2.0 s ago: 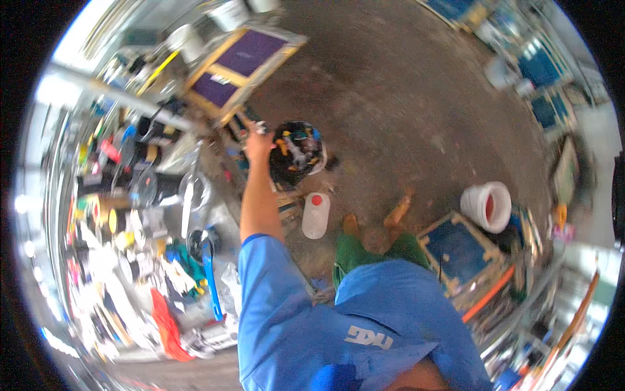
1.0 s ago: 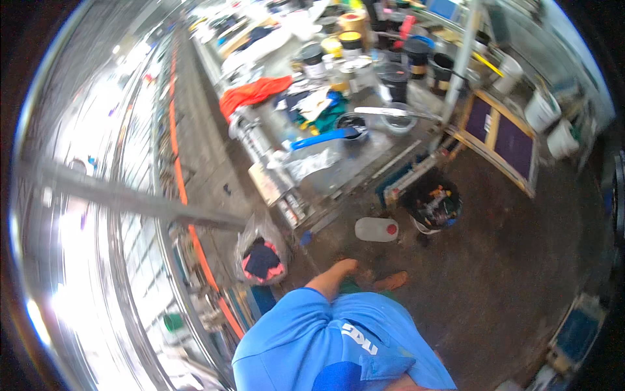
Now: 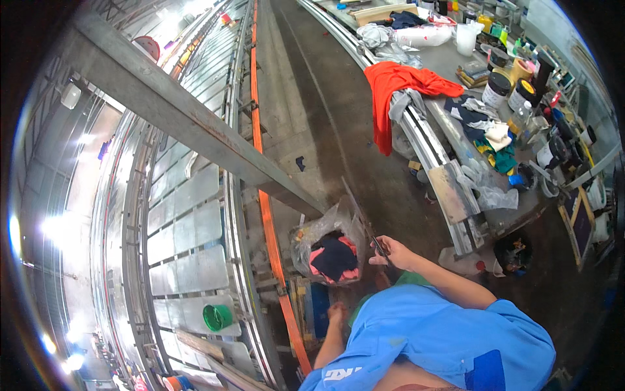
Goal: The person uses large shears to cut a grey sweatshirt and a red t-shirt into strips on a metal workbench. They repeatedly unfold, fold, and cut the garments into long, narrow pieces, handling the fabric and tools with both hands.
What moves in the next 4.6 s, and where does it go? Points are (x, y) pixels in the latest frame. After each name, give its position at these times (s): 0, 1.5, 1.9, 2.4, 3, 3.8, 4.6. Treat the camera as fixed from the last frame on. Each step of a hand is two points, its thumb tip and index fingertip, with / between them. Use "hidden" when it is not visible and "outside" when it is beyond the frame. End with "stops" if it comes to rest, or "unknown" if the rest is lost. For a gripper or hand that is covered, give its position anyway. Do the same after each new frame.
large black shears: (369, 233) (450, 103) (450, 122) (520, 109) (519, 58) (350, 30) (295, 25)
grey cloth: (405, 103) (411, 82) (427, 86) (452, 102) (412, 52) (295, 30) (266, 6)
red t-shirt: (400, 83) (400, 83) (418, 107) (418, 73) stops
left hand: (342, 303)/(344, 301) (412, 105)/(414, 104) (400, 103)/(400, 100) (424, 54)/(426, 53) (400, 76)/(409, 76) (313, 63)/(331, 61) (276, 51)/(280, 53)
right hand: (373, 258)/(374, 249) (425, 107)/(429, 111) (461, 109)/(462, 108) (515, 116)/(521, 106) (498, 66)/(519, 75) (340, 42)/(344, 39) (290, 29)/(289, 34)

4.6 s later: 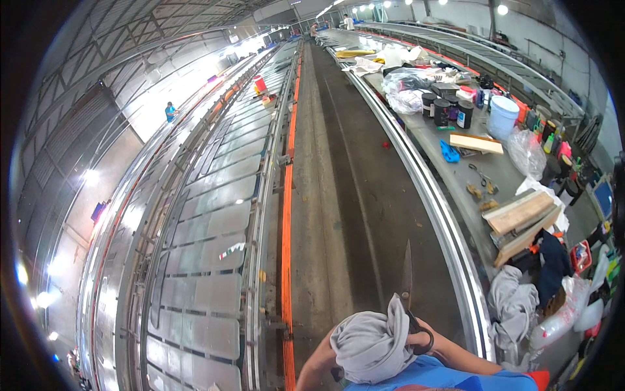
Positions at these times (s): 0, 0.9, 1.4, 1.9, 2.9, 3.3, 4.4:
large black shears: (407, 298) (323, 179) (331, 153) (323, 163) (340, 185) (375, 252) outside
grey cloth: (371, 344) (262, 106) (272, 102) (247, 75) (259, 79) hidden hidden
left hand: (351, 341)/(352, 323) (313, 202)/(324, 204) (292, 178)/(301, 174) (263, 138)/(266, 147) (336, 224)/(340, 225) (358, 243)/(365, 246) (503, 367)/(506, 365)
right hand: (400, 340)/(387, 323) (318, 201)/(319, 184) (326, 167)/(332, 160) (315, 170)/(322, 166) (333, 185)/(343, 181) (361, 244)/(376, 248) outside

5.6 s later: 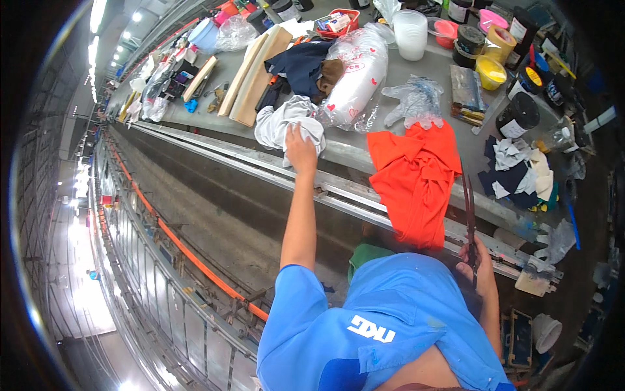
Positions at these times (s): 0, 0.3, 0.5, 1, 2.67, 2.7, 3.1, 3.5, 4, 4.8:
large black shears: (471, 227) (444, 205) (424, 183) (289, 70) hidden hidden hidden hidden (532, 119) (461, 183)
light grey sweatshirt fabric: (288, 125) (291, 131) (252, 111) (182, 159) (253, 56) (254, 53) (339, 9) outside (378, 140) (375, 147)
left hand: (312, 138)/(302, 124) (291, 133)/(283, 127) (205, 100)/(211, 96) (47, 171)/(53, 140) (86, 41)/(85, 51) (103, 45)/(102, 52) (173, 44)/(181, 41) (100, 36)/(109, 34) (309, 186)/(314, 177) (334, 184)/(332, 180)
right hand: (454, 267)/(466, 234) (429, 248)/(437, 214) (406, 233)/(411, 197) (285, 173)/(282, 98) unknown

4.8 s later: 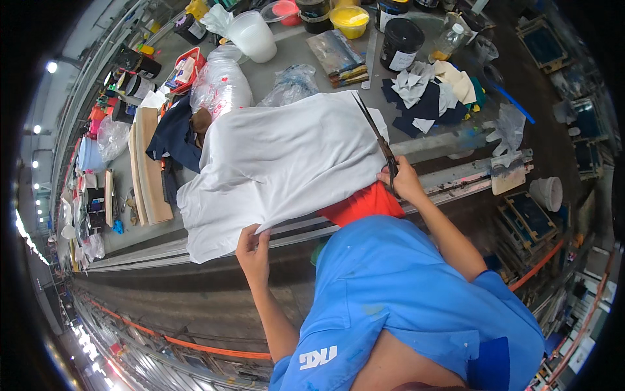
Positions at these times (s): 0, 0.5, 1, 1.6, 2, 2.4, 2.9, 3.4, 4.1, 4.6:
large black shears: (382, 143) (460, 150) (435, 166) (413, 183) (410, 184) (463, 149) (426, 118) (410, 188) (372, 204) (365, 200)
light grey sweatshirt fabric: (281, 168) (295, 182) (285, 184) (297, 180) (292, 183) (301, 182) (276, 144) (272, 148) (273, 153) (271, 157)
left hand: (265, 232)/(262, 229) (298, 267)/(295, 260) (294, 259)/(289, 249) (222, 257)/(226, 258) (203, 283)/(205, 275) (159, 258)/(161, 250) (237, 169)/(232, 163) (322, 157)/(323, 147) (337, 171)/(338, 165) (341, 180)/(345, 173)
right hand: (380, 175)/(392, 162) (444, 148)/(447, 138) (425, 183)/(432, 174) (413, 210)/(427, 198) (418, 215)/(429, 201) (446, 169)/(449, 161) (415, 140)/(418, 136) (414, 223)/(413, 213) (381, 230)/(383, 238) (364, 230)/(372, 230)

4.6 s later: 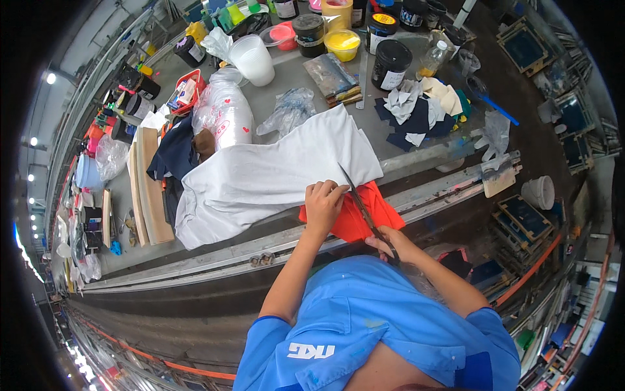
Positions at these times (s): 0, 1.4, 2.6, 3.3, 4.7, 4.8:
large black shears: (365, 213) (350, 194) (337, 199) (338, 187) (307, 183) (301, 184)
light grey sweatshirt fabric: (273, 176) (258, 191) (247, 217) (242, 214) (218, 222) (217, 222)
left hand: (342, 195)/(346, 188) (343, 218)/(345, 211) (339, 250)/(344, 236) (313, 174)/(314, 174) (278, 173)/(281, 171) (284, 178)/(287, 176)
right hand: (367, 241)/(374, 242) (352, 213)/(357, 223) (347, 216)/(358, 219) (353, 215)/(353, 211) (321, 200)/(323, 207) (316, 199)/(319, 206)

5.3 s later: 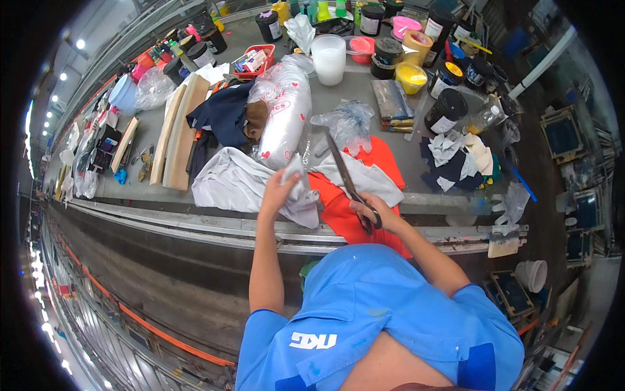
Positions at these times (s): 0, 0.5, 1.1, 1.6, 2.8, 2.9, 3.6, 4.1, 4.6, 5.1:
large black shears: (350, 185) (423, 198) (399, 201) (393, 179) (501, 63) (504, 52) (479, 70) (555, 131) (563, 176) (551, 175)
light grey sweatshirt fabric: (249, 186) (276, 189) stops
light grey fabric strip: (361, 178) (364, 185) (354, 199) (417, 189) (506, 180) (484, 168) (494, 174) (476, 170) (434, 161) (400, 175)
left hand: (297, 175)/(294, 170) (371, 190)/(374, 179) (355, 220)/(357, 213) (349, 184)/(353, 180) (387, 150)/(386, 128) (400, 176)/(402, 160) (427, 152)/(426, 145) (202, 123)/(216, 112) (139, 171)/(146, 162) (150, 173)/(147, 169)
right hand: (351, 206)/(354, 208) (409, 221)/(412, 216) (397, 234)/(407, 218) (385, 211)/(392, 187) (466, 101)/(465, 83) (478, 87)/(476, 74) (453, 138)/(465, 113) (527, 139)/(531, 130) (553, 158)/(558, 160) (532, 167)/(539, 167)

